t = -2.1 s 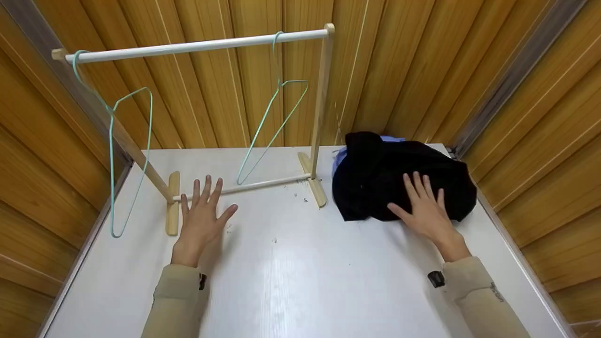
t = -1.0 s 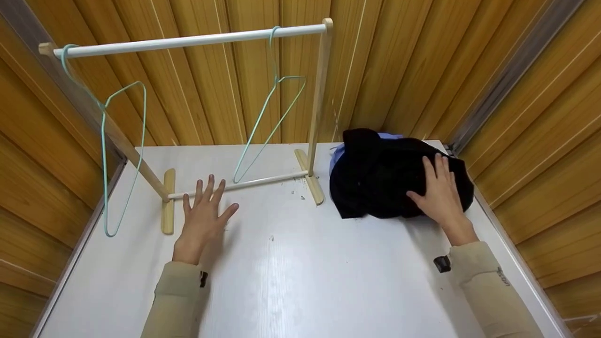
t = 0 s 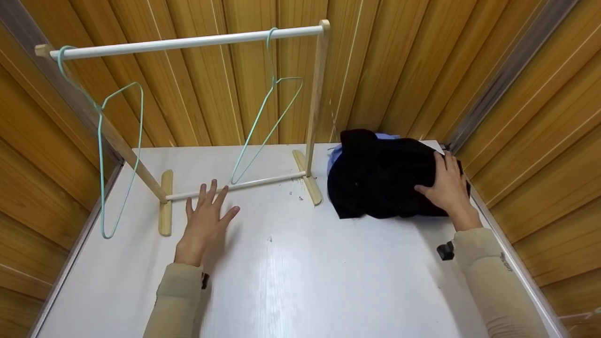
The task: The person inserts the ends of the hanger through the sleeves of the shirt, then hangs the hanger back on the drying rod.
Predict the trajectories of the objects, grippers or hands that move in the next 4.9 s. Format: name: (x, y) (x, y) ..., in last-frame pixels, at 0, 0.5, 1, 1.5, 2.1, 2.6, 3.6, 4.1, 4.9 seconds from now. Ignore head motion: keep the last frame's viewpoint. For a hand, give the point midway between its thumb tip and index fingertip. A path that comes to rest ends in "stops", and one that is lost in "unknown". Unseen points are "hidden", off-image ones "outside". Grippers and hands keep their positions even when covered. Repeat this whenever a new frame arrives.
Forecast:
left hand: (238, 201) (239, 202) (241, 205) (242, 209) (245, 211) (247, 212) (257, 216) (260, 218) (265, 221)
right hand: (431, 172) (432, 175) (429, 183) (425, 179) (419, 179) (418, 183) (406, 188) (402, 181) (401, 186)

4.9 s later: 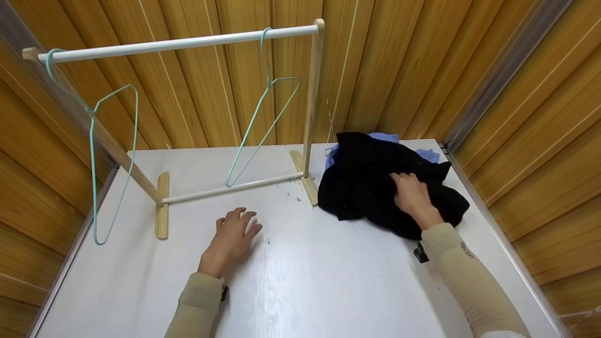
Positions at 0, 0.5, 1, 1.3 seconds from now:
right hand: (400, 186) (395, 193) (386, 201) (378, 206)

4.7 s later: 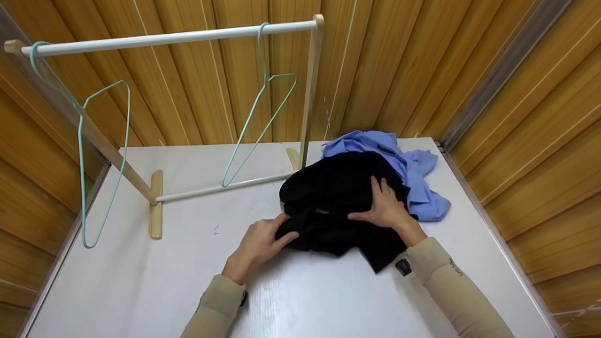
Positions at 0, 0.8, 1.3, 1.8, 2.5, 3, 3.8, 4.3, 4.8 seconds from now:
black shirt: (343, 208) (334, 220) (324, 226) (316, 232) (305, 238) (305, 238) (307, 237) stops
left hand: (299, 230) (298, 227) (295, 227) (292, 230) (288, 230) (284, 223) (281, 219) (282, 223) (279, 217)
right hand: (366, 198) (342, 224) (331, 229) (323, 238) (314, 237) (323, 219) (347, 236) (351, 225) (354, 213)

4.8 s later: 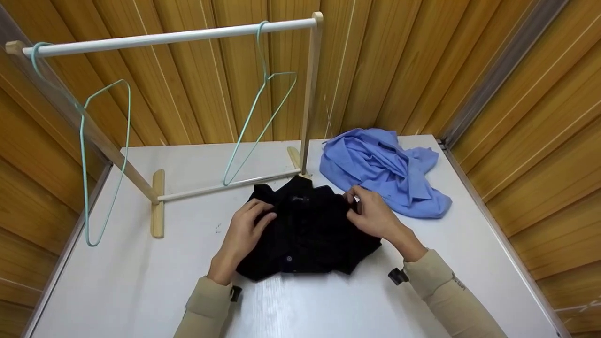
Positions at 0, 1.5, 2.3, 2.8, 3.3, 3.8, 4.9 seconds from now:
left hand: (281, 215) (269, 196) (266, 196) (266, 197) (272, 201) (276, 212) (264, 202)
right hand: (356, 210) (341, 227) (334, 233) (345, 220) (349, 200) (352, 191) (349, 195)

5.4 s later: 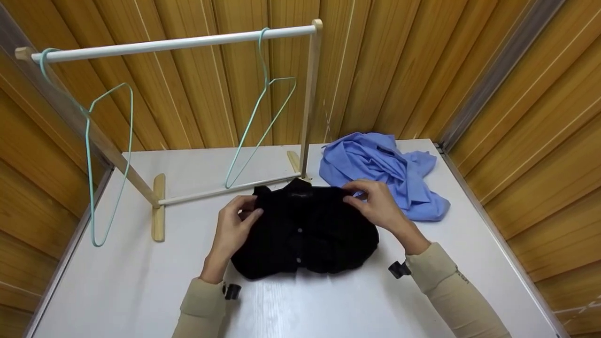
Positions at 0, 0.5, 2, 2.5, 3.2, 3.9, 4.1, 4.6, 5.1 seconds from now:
left hand: (266, 207) (264, 210) (212, 207) (197, 202) (150, 192) (102, 191) (103, 191) (107, 190) (109, 190)

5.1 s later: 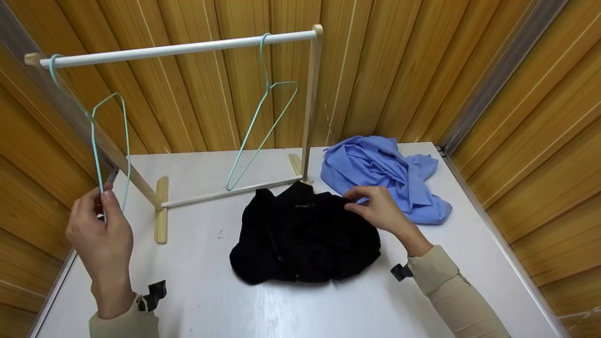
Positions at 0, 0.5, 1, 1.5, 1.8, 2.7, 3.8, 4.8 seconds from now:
teal wire hanger: (111, 155) (120, 155) (125, 153) (134, 153) (141, 153) (147, 143) (168, 165) (190, 194)
left hand: (112, 193) (120, 188) (127, 189) (127, 187) (127, 185) (122, 187) (129, 207) (147, 226)

